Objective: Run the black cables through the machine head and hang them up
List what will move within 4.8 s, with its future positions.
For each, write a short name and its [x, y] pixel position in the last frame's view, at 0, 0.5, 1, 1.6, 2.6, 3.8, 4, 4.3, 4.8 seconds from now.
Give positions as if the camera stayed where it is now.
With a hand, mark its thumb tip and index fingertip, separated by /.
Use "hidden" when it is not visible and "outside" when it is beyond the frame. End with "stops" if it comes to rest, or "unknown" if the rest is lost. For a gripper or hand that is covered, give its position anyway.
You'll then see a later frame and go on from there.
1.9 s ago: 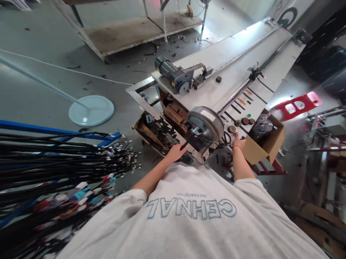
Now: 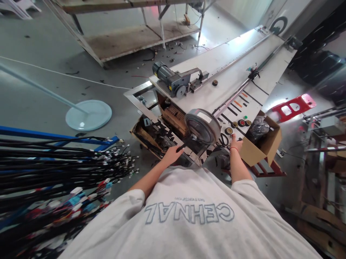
black cable harness: [182, 147] [187, 144] stops
left hand: [184, 149]/[183, 151] [190, 144]/[188, 146] [189, 144]/[188, 144] [190, 146]/[188, 149] stops

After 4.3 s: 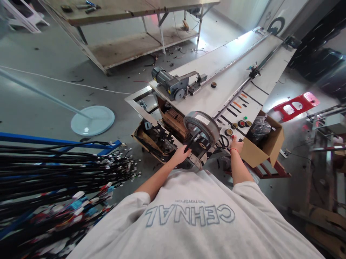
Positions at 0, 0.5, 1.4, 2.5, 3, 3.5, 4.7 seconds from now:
black cable harness: [188, 146] [188, 146] [182, 149] [187, 143] [181, 149] [177, 152] [188, 144]
left hand: [191, 149]/[190, 152] [191, 150]/[189, 152] [184, 151]/[183, 154] [189, 145]/[187, 150] [180, 153]/[178, 157] [171, 158]/[170, 164] [190, 144]/[187, 147]

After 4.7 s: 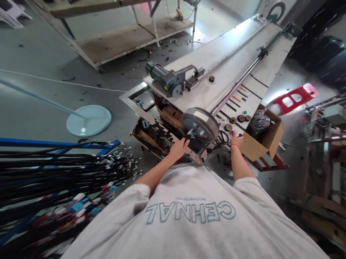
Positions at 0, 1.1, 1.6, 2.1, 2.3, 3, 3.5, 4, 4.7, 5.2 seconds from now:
black cable harness: [188, 140] [179, 148] [182, 146] [179, 148] [181, 148] [183, 146] [185, 142] [188, 142] [184, 146] [184, 147]
left hand: [189, 141]/[186, 144] [176, 152]/[175, 152] [177, 149]/[177, 158] [178, 148]/[181, 158] [181, 156]/[182, 158] [182, 141]/[185, 150] [186, 139]/[189, 145] [188, 140]/[189, 149] [182, 150]/[182, 158] [182, 150]/[183, 158]

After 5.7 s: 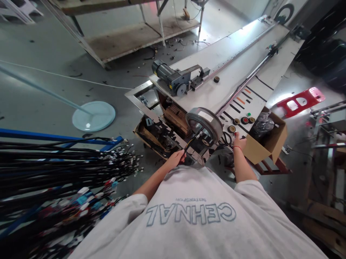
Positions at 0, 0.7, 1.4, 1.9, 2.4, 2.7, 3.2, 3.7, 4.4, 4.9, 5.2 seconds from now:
black cable harness: [187, 147] [188, 146] [180, 149] [186, 141] [190, 140] [188, 141] [194, 135] [188, 124] [186, 128] [184, 127] [183, 130]
black-handled scissors: [226, 137] [226, 137] [226, 137] [226, 137] [226, 137] [226, 137] [225, 136] [223, 138] [225, 140] [190, 143] [213, 160]
left hand: [185, 149]/[185, 157] [185, 149]/[188, 155] [179, 156]/[179, 162] [186, 144]/[186, 150] [192, 136]/[195, 144] [191, 133]/[193, 140] [197, 143]/[196, 134] [191, 129]/[188, 125] [187, 127]/[184, 130] [184, 129]/[181, 128] [182, 129]/[179, 134]
right hand: [237, 132]/[242, 138] [237, 131]/[241, 137] [234, 131]/[241, 136] [235, 131]/[241, 136] [233, 119]/[238, 115] [194, 100]/[199, 107] [216, 123]/[219, 131] [224, 142]/[227, 139] [225, 145]/[226, 144] [185, 135]/[182, 152] [208, 150]/[208, 161]

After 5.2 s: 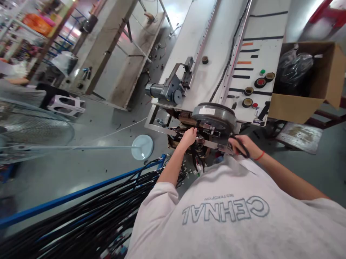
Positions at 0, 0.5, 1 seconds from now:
black cable harness: [197, 129] [204, 134] [200, 135]
black-handled scissors: [238, 145] [240, 115] [244, 111]
left hand: [196, 129]/[197, 134] [202, 137]/[198, 146] [197, 144]/[201, 144]
right hand: [228, 139]/[233, 149] [238, 108]/[238, 108] [212, 149]/[215, 151]

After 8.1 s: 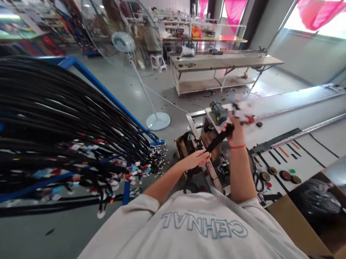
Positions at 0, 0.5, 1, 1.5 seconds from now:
black cable harness with connectors: [215, 143] [196, 183] [219, 156] [218, 160]
left hand: [212, 151]/[209, 157] [191, 184]/[193, 191] [226, 155]/[222, 157] [219, 161]/[215, 164]
right hand: [227, 116]/[225, 120] [223, 156]/[219, 160] [226, 159]/[224, 154] [225, 160]/[222, 159]

